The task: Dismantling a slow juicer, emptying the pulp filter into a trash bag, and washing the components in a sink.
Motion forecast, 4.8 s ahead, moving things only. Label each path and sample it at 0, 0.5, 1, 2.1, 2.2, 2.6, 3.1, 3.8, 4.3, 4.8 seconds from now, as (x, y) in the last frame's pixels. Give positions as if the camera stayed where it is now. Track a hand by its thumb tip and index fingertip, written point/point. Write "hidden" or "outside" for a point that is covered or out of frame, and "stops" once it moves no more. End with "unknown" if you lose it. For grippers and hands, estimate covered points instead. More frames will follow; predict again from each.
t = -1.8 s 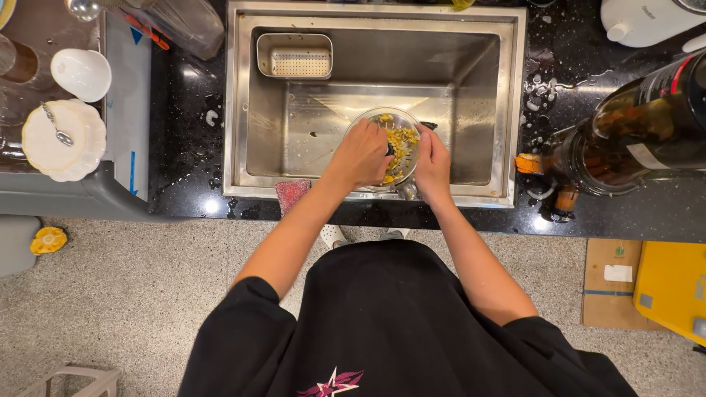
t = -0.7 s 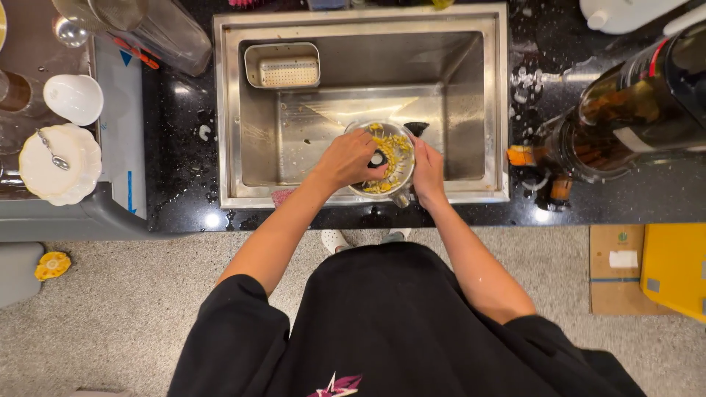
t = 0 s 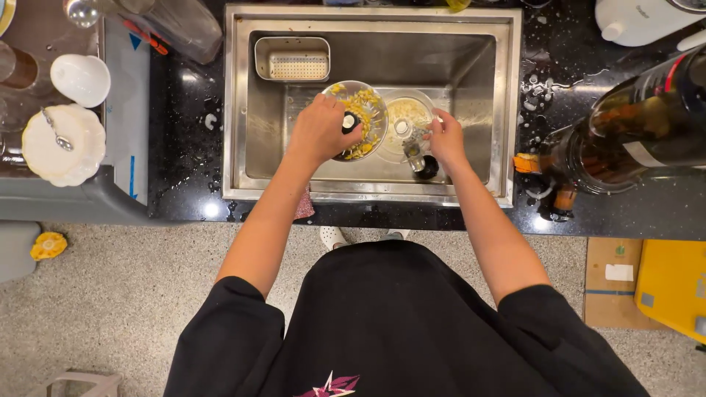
round metal pulp strainer with black hub: (351, 121) (345, 155) (321, 192) (18, 365) outside outside outside outside outside outside
clear plastic juice jug with handle: (404, 128) (390, 153) (354, 166) hidden hidden hidden hidden hidden hidden hidden
left hand: (359, 126)/(339, 116) (356, 158)/(333, 152) (332, 198)/(308, 191) outside outside outside outside outside outside outside
right hand: (434, 120)/(432, 108) (413, 149)/(408, 138) (378, 125)/(375, 123) (53, 326)/(63, 330) (20, 331)/(31, 334) outside outside outside outside outside

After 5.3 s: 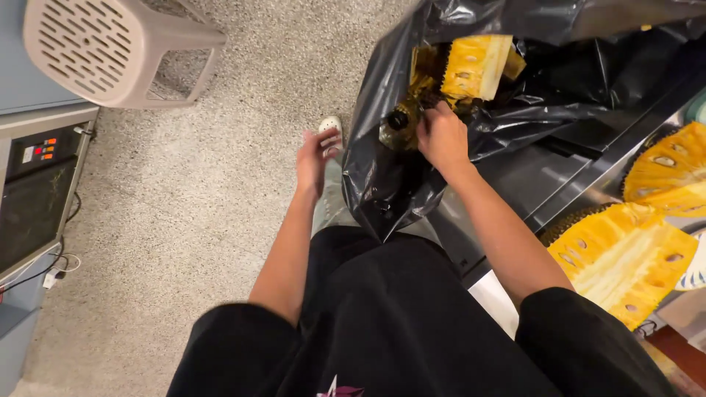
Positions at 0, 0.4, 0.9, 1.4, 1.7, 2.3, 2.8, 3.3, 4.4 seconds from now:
round metal pulp strainer with black hub: (403, 121) (415, 101) (423, 95) (418, 97) (419, 97) (418, 112) (419, 106) (420, 110) (447, 97)
black trash bag: (474, 105) (460, 94) (455, 88) (453, 85) (453, 87) (467, 85) (460, 86) (464, 86) (479, 87)
left hand: (316, 133)/(337, 128) (361, 111)/(360, 95) (355, 114)/(355, 98) (350, 126)/(351, 110) (350, 128)/(352, 112) (386, 118)/(389, 101) (386, 125)/(391, 109) (391, 113)/(399, 100) (378, 110)/(396, 104)
right hand: (424, 120)/(428, 121) (419, 116)/(418, 109) (448, 93)/(449, 89) (427, 109)/(423, 101) (421, 118)/(421, 108) (430, 98)/(430, 96) (435, 97)/(436, 96) (436, 98)/(436, 97) (453, 88)/(453, 93)

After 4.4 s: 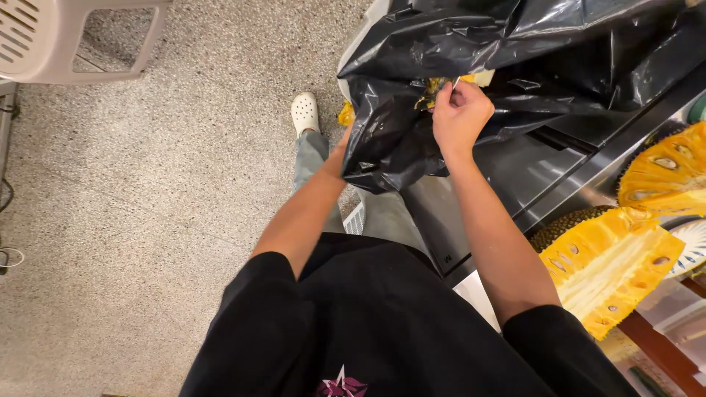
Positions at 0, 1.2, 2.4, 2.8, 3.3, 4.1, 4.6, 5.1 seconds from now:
round metal pulp strainer with black hub: (438, 90) (432, 95) (436, 97) (442, 89) (439, 100) (452, 79) (431, 89) hidden
black trash bag: (474, 79) (464, 80) (472, 78) (471, 87) (460, 90) (453, 71) (471, 72) (479, 76)
left hand: (358, 101)/(379, 93) (357, 88)/(377, 75) (309, 146)/(321, 126) (346, 130)/(357, 105) (370, 128)/(378, 97) (308, 81)/(320, 72) (386, 112)/(396, 85) (397, 131)/(413, 115)
right hand: (446, 81)/(445, 86) (458, 72)/(460, 77) (459, 69)/(464, 69) (469, 72)/(472, 71) (466, 100)/(468, 105) (483, 80)/(486, 87) (432, 106)/(439, 94) (446, 101)/(441, 89)

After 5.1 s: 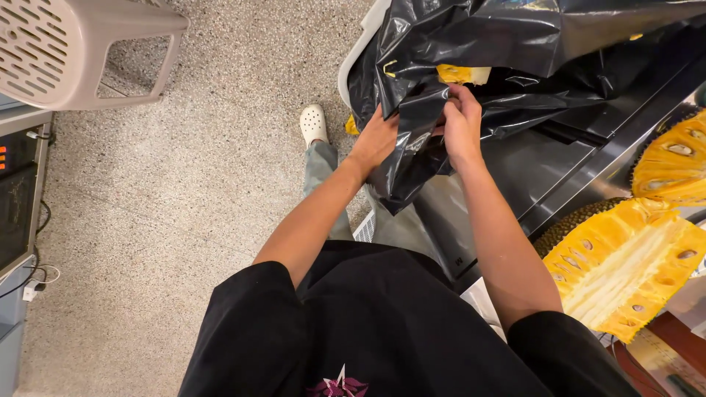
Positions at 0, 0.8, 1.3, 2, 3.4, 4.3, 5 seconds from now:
round metal pulp strainer with black hub: hidden hidden (429, 100) (448, 79) (470, 118) outside outside
black trash bag: (480, 75) (478, 76) (487, 77) (486, 85) (514, 72) (84, 385) hidden
left hand: (401, 135)/(416, 118) (392, 148)/(416, 128) (372, 112)/(380, 80) (396, 142)/(410, 126) (387, 119)/(392, 91) outside outside
right hand: (446, 101)/(440, 90) (449, 106)/(446, 110) (462, 107)/(458, 101) (474, 89)/(471, 79) (500, 130)/(491, 121) (74, 363)/(65, 350) outside

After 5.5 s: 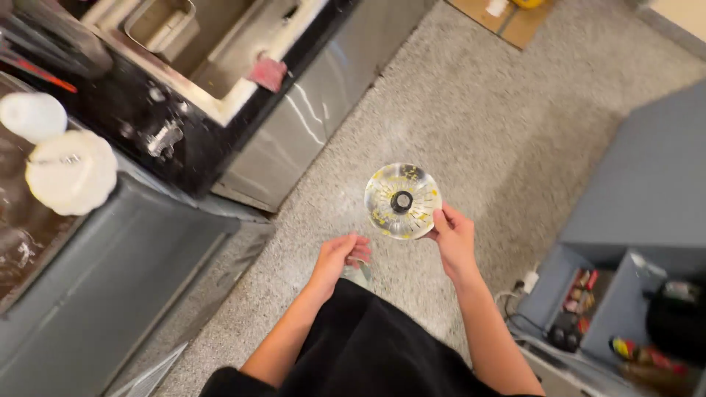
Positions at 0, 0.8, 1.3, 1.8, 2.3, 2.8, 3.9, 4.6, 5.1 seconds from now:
round metal pulp strainer with black hub: (403, 201) outside (239, 14) (260, 85) (265, 89) (254, 55) stops
left hand: (354, 231)/(368, 239) (296, 17)/(302, 20) (234, 37)/(239, 42) (254, 83)/(244, 86) (255, 91)/(252, 93) outside/(267, 1) outside outside outside
right hand: (435, 205)/(425, 195) outside outside (296, 8)/(295, 10) (291, 24)/(290, 26) outside outside outside outside

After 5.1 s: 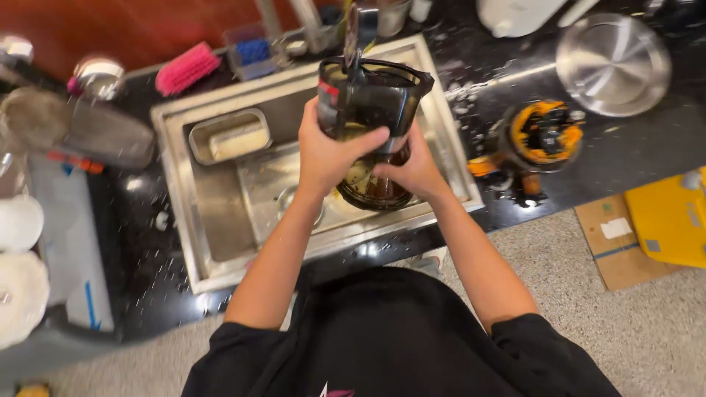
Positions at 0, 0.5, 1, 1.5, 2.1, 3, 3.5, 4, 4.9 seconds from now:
dark translucent juicer hopper: (372, 127) (363, 155) (371, 155) (374, 151) (377, 152) (384, 153) (383, 152) (380, 155) (361, 149)
left hand: (382, 132)/(340, 92) (314, 154)/(321, 134) (377, 204)/(362, 182) (393, 206)/(382, 180) (384, 204)/(375, 192) (327, 214)/(322, 209) (318, 211)/(315, 209) (319, 206)/(318, 205) (347, 166)/(352, 167)
right hand: (371, 171)/(390, 113) (392, 142)/(350, 157) (385, 156)/(365, 153) (403, 143)/(366, 147) (405, 143)/(375, 147) (411, 139)/(375, 139) (410, 139)/(373, 139) (406, 141)/(369, 142) (382, 135)/(358, 144)

